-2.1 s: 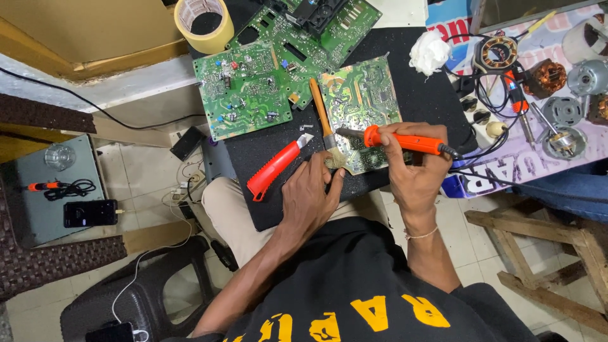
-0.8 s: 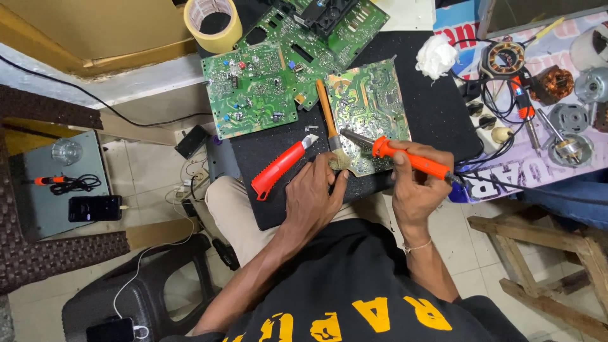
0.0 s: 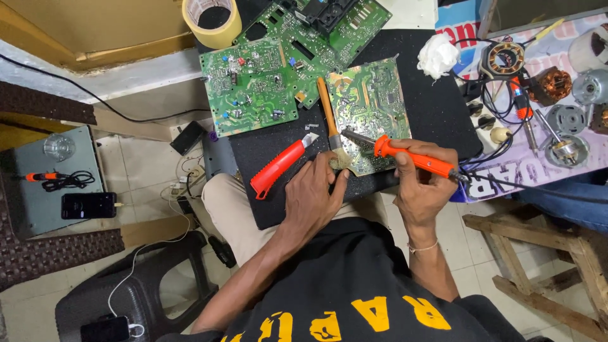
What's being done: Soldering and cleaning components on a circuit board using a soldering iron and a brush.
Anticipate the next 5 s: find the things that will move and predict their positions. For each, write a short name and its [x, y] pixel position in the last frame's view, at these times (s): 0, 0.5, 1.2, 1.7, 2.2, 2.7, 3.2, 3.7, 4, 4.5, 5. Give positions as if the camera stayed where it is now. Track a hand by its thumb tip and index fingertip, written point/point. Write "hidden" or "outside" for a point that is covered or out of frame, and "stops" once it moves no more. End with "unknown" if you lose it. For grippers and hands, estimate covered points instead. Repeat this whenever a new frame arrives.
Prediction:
orange-handled soldering iron: [397, 153] [398, 153] [394, 153] [416, 146] [439, 149] [426, 141] [407, 133] [403, 128] [410, 127] [401, 124] [396, 124]
left hand: [344, 173]/[336, 158] [344, 172]/[335, 159] [344, 173]/[335, 158] [342, 171]/[336, 158] [333, 167]/[332, 153] [334, 167]/[320, 142] [339, 167]/[328, 145] stops
right hand: [397, 148]/[412, 151] [399, 150]/[413, 153] [392, 148]/[407, 152] [423, 143]/[433, 144] [446, 148]/[458, 150] [433, 139]/[445, 140] [409, 131]/[423, 130] [405, 127]/[420, 126] [416, 124]/[429, 124] [405, 121]/[418, 121] [400, 122]/[415, 121]

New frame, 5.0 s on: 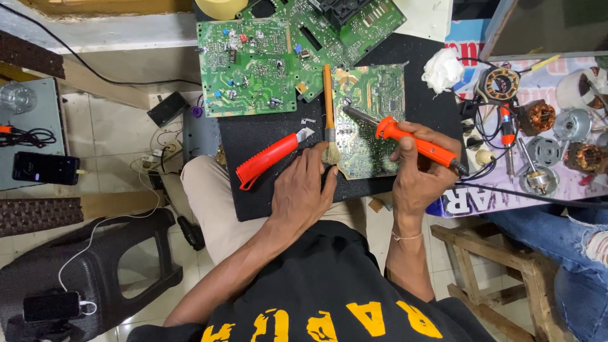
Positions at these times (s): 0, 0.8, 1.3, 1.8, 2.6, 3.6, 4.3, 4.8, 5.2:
right hand: [405, 134]/[419, 136] [402, 136]/[417, 139] [405, 137]/[420, 138] [409, 137]/[423, 137] [410, 135]/[421, 136] [402, 139]/[415, 140] [395, 137]/[411, 139] [391, 137]/[407, 139] [389, 136]/[405, 139]

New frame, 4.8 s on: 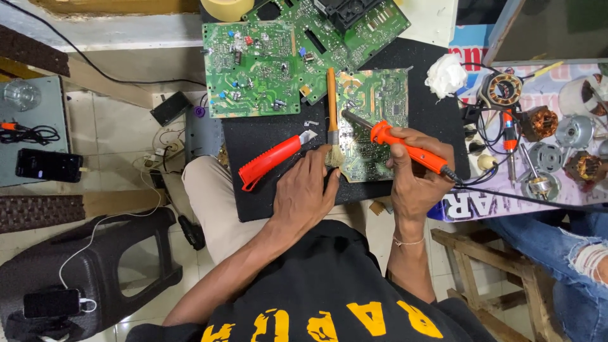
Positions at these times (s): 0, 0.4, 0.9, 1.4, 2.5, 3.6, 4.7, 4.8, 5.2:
right hand: [394, 141]/[410, 143] [392, 140]/[409, 143] [394, 141]/[409, 144] [392, 139]/[408, 142] [391, 141]/[407, 144] [388, 141]/[406, 143] [382, 136]/[399, 138] stops

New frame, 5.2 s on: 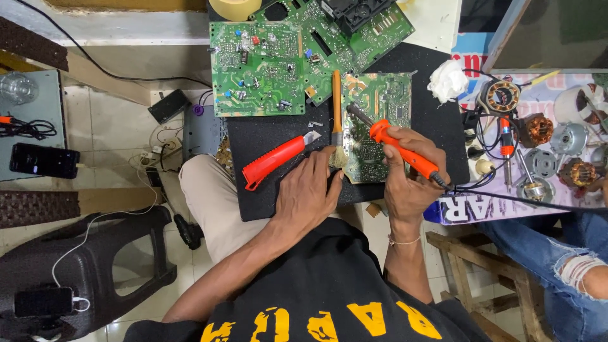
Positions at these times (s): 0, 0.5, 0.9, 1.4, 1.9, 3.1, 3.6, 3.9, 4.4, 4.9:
right hand: [384, 139]/[402, 142] [390, 142]/[405, 145] [390, 137]/[406, 141] [382, 143]/[398, 147] [387, 138]/[400, 144] [382, 146]/[398, 150] [379, 154]/[392, 156] [376, 153]/[387, 156] [383, 152]/[396, 155] [378, 151]/[391, 153]

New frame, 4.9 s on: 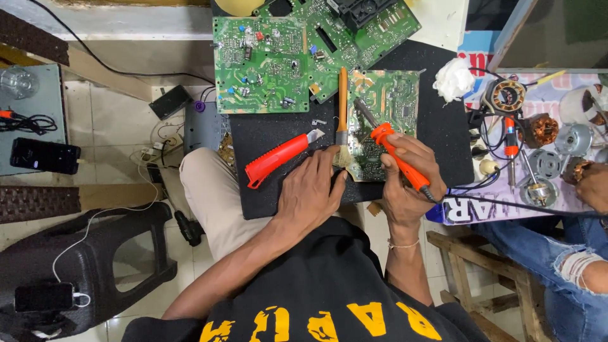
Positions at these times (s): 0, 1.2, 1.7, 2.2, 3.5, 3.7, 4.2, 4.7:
orange-handled soldering iron: [391, 144] [394, 143] [397, 144] [397, 142] [399, 145] [397, 143] [405, 145] [423, 144]
right hand: [383, 151]/[395, 154] [388, 147]/[401, 149] [392, 148]/[404, 150] [386, 147]/[401, 150] [390, 150]/[405, 152] [389, 148]/[403, 150] [395, 151]/[411, 151] [425, 148]/[439, 148]

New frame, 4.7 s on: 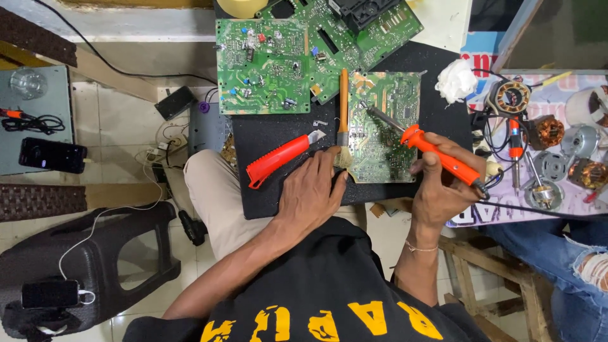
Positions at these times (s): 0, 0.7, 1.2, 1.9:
orange-handled soldering iron: [425, 146] [419, 148] [423, 149] [443, 144]
right hand: [427, 151]/[440, 150] [417, 150]/[433, 150] [427, 150]/[440, 151] [463, 157]/[467, 155]

